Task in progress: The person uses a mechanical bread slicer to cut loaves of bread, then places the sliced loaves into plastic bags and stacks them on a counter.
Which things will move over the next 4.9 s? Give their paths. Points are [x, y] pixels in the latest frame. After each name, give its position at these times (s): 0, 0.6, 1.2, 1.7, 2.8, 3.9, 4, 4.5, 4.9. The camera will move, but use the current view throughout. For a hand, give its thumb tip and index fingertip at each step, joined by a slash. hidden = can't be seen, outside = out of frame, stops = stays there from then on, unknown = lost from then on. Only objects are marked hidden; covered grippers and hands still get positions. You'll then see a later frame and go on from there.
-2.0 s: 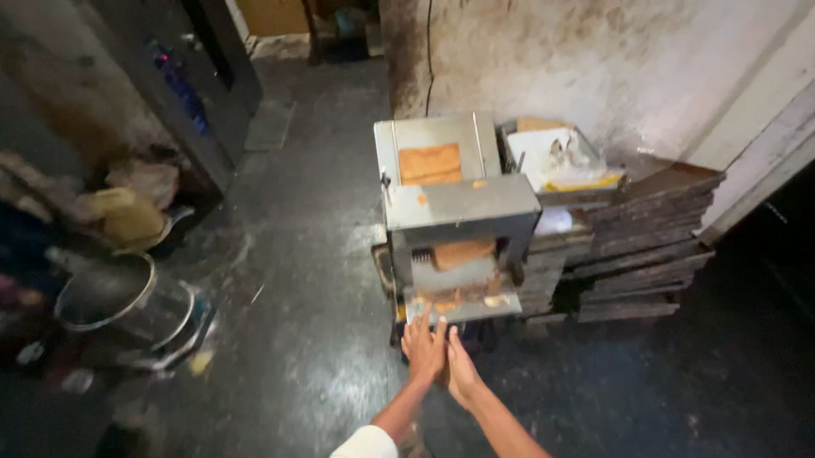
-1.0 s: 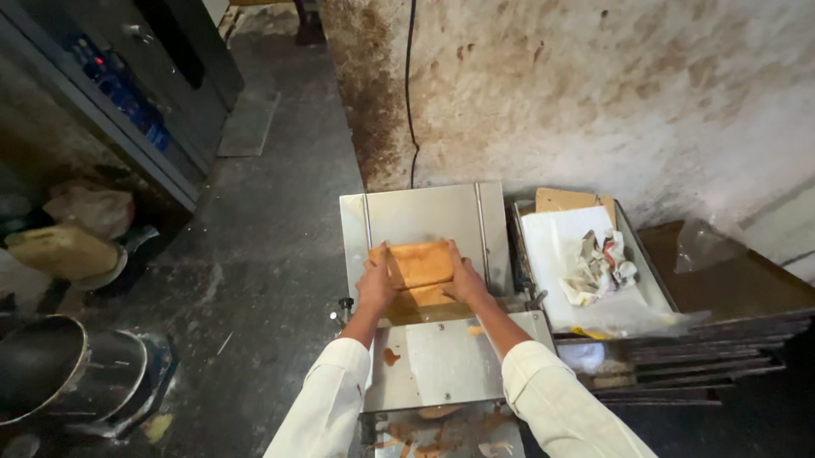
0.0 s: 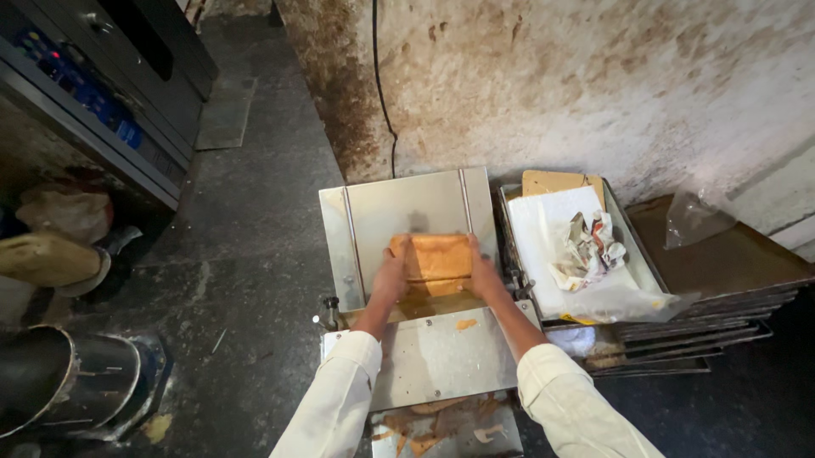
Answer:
golden bread loaf: [436, 407] [436, 407] [436, 407] [440, 402] [438, 403] [449, 404] [449, 404] [450, 409] [449, 434]
left hand: [399, 282]/[405, 236] [416, 288]/[408, 246] outside/[420, 440] [444, 421]/[429, 429] [440, 406]/[427, 393] [446, 419]/[413, 401] [447, 421]/[418, 404] [450, 428]/[431, 422] outside/[416, 439]
right hand: [458, 288]/[473, 233] [457, 279]/[473, 232] [499, 415]/[501, 406] [464, 387]/[468, 383] [457, 399]/[466, 392] [460, 413]/[478, 388] [460, 411]/[478, 386] [460, 419]/[475, 394] [465, 445]/[477, 424]

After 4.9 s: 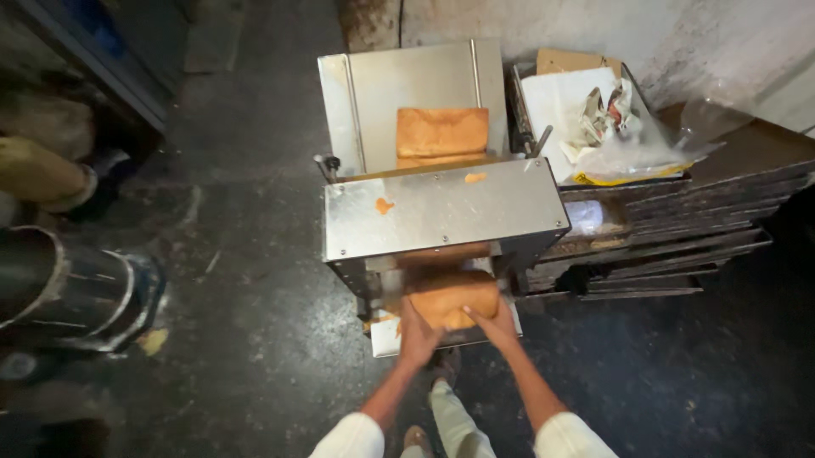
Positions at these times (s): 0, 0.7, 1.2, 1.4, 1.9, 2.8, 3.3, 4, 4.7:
golden bread loaf: [452, 302] [473, 174] [478, 169] [481, 166] [471, 156] stops
clear plastic bag: hidden hidden hidden [692, 131] [677, 111] [713, 231] [632, 268] [482, 187] [458, 185]
left hand: [449, 327]/[419, 308] [516, 227]/[497, 134] [504, 208]/[487, 126] [505, 205]/[489, 119] [591, 182]/[575, 101] [649, 200]/[638, 260] [615, 240]/[582, 268] [422, 120]/[425, 144] [413, 181]/[408, 182]
right hand: [468, 311]/[480, 295] [499, 209]/[475, 204] [530, 195]/[516, 195] [640, 137]/[650, 114] [712, 85]/[711, 92] [735, 232]/[721, 191] [753, 243]/[731, 274] [504, 104]/[495, 123] [475, 182]/[481, 177]

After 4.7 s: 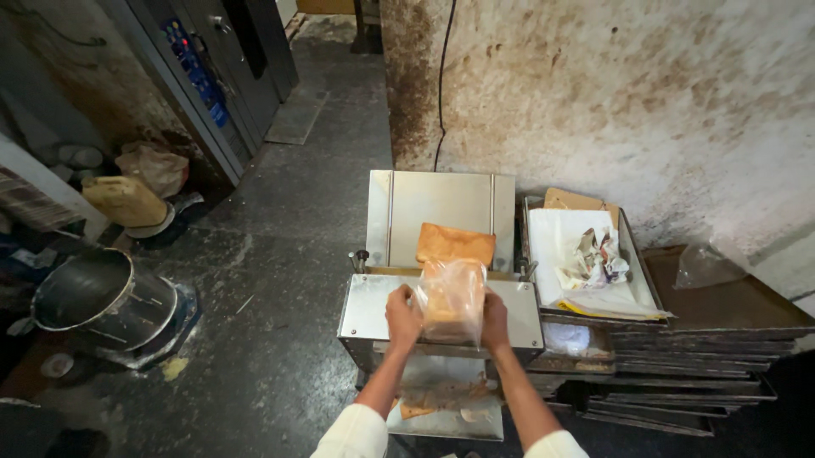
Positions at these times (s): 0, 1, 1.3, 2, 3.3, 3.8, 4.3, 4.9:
golden bread loaf: [451, 294] [451, 294] [440, 286] [446, 290] [475, 293] [562, 335] outside outside
clear plastic bag: [452, 300] [443, 294] [439, 291] [445, 298] [472, 299] [549, 339] outside outside
left hand: [415, 292]/[411, 291] [406, 298]/[404, 290] [402, 273]/[405, 268] [426, 290]/[428, 284] [447, 272]/[449, 275] [474, 334]/[515, 296] outside unknown
right hand: [468, 299]/[474, 295] [478, 302]/[477, 303] [469, 314]/[467, 321] [466, 335]/[461, 333] [495, 286]/[484, 285] [585, 347]/[545, 319] outside outside

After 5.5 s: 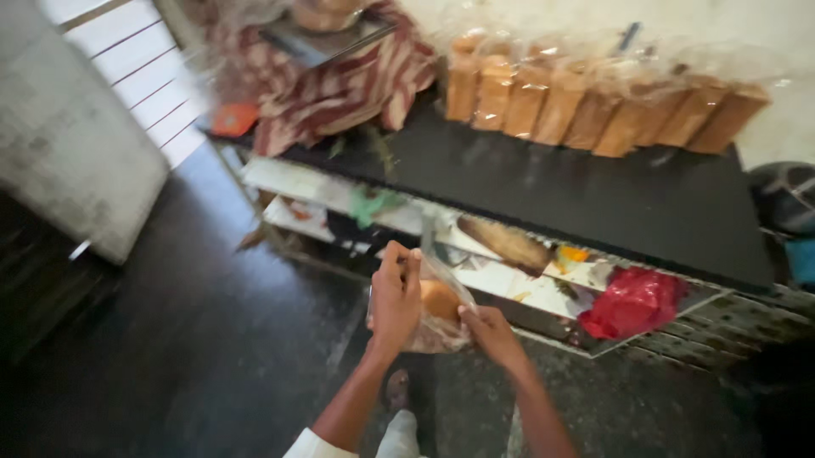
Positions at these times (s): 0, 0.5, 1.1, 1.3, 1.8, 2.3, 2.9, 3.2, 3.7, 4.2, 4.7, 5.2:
golden bread loaf: [434, 312] [660, 209] [572, 129] [564, 135] [739, 176] hidden hidden hidden hidden hidden hidden hidden
clear plastic bag: [430, 309] [667, 205] [576, 121] [567, 127] [749, 167] hidden hidden hidden hidden hidden hidden hidden
left hand: [417, 253]/[408, 266] [660, 133]/[643, 145] [568, 80]/[563, 79] [562, 83]/[554, 80] outside outside outside outside outside outside outside outside
right hand: [463, 313]/[464, 331] [746, 212]/[726, 210] [611, 96]/[600, 95] [596, 103]/[586, 101] outside/[804, 196] outside outside outside outside outside outside outside

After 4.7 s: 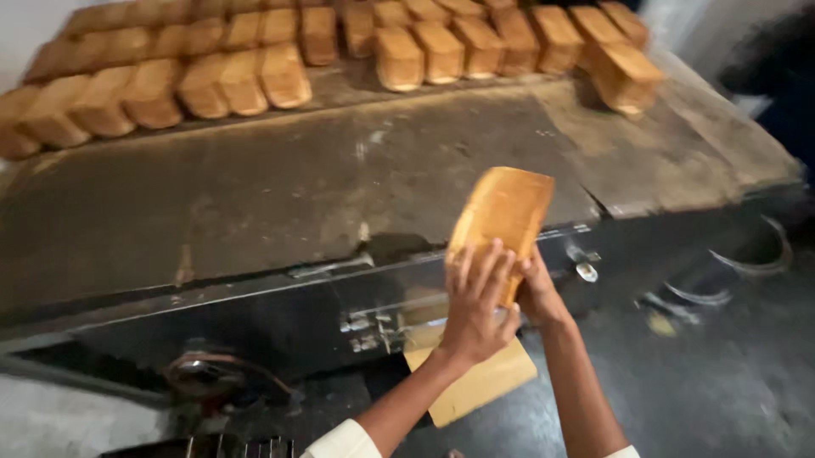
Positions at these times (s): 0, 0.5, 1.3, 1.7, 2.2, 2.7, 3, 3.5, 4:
golden bread loaf: [502, 229] outside outside hidden outside outside outside outside outside
left hand: [512, 305]/[498, 252] outside outside unknown
right hand: [526, 261]/[513, 235] outside outside unknown

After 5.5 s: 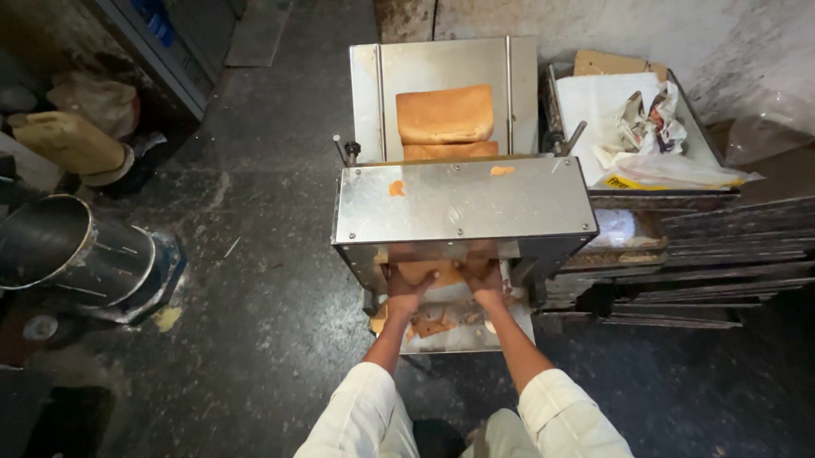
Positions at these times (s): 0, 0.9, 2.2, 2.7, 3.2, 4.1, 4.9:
golden bread loaf: [436, 271] [442, 276] [462, 308] [494, 187] [484, 135] [477, 141] [477, 141]
left hand: [438, 275]/[409, 259] [442, 289]/[404, 262] [460, 337]/[409, 284] [543, 257]/[501, 136] [511, 177]/[480, 74] [740, 184]/[747, 133] [661, 195]/[663, 160]
right hand: [453, 264]/[473, 248] [452, 276]/[476, 257] [476, 316]/[487, 304] [526, 233]/[500, 223] [514, 183]/[507, 193] [663, 153]/[659, 141] [694, 142]/[695, 137]

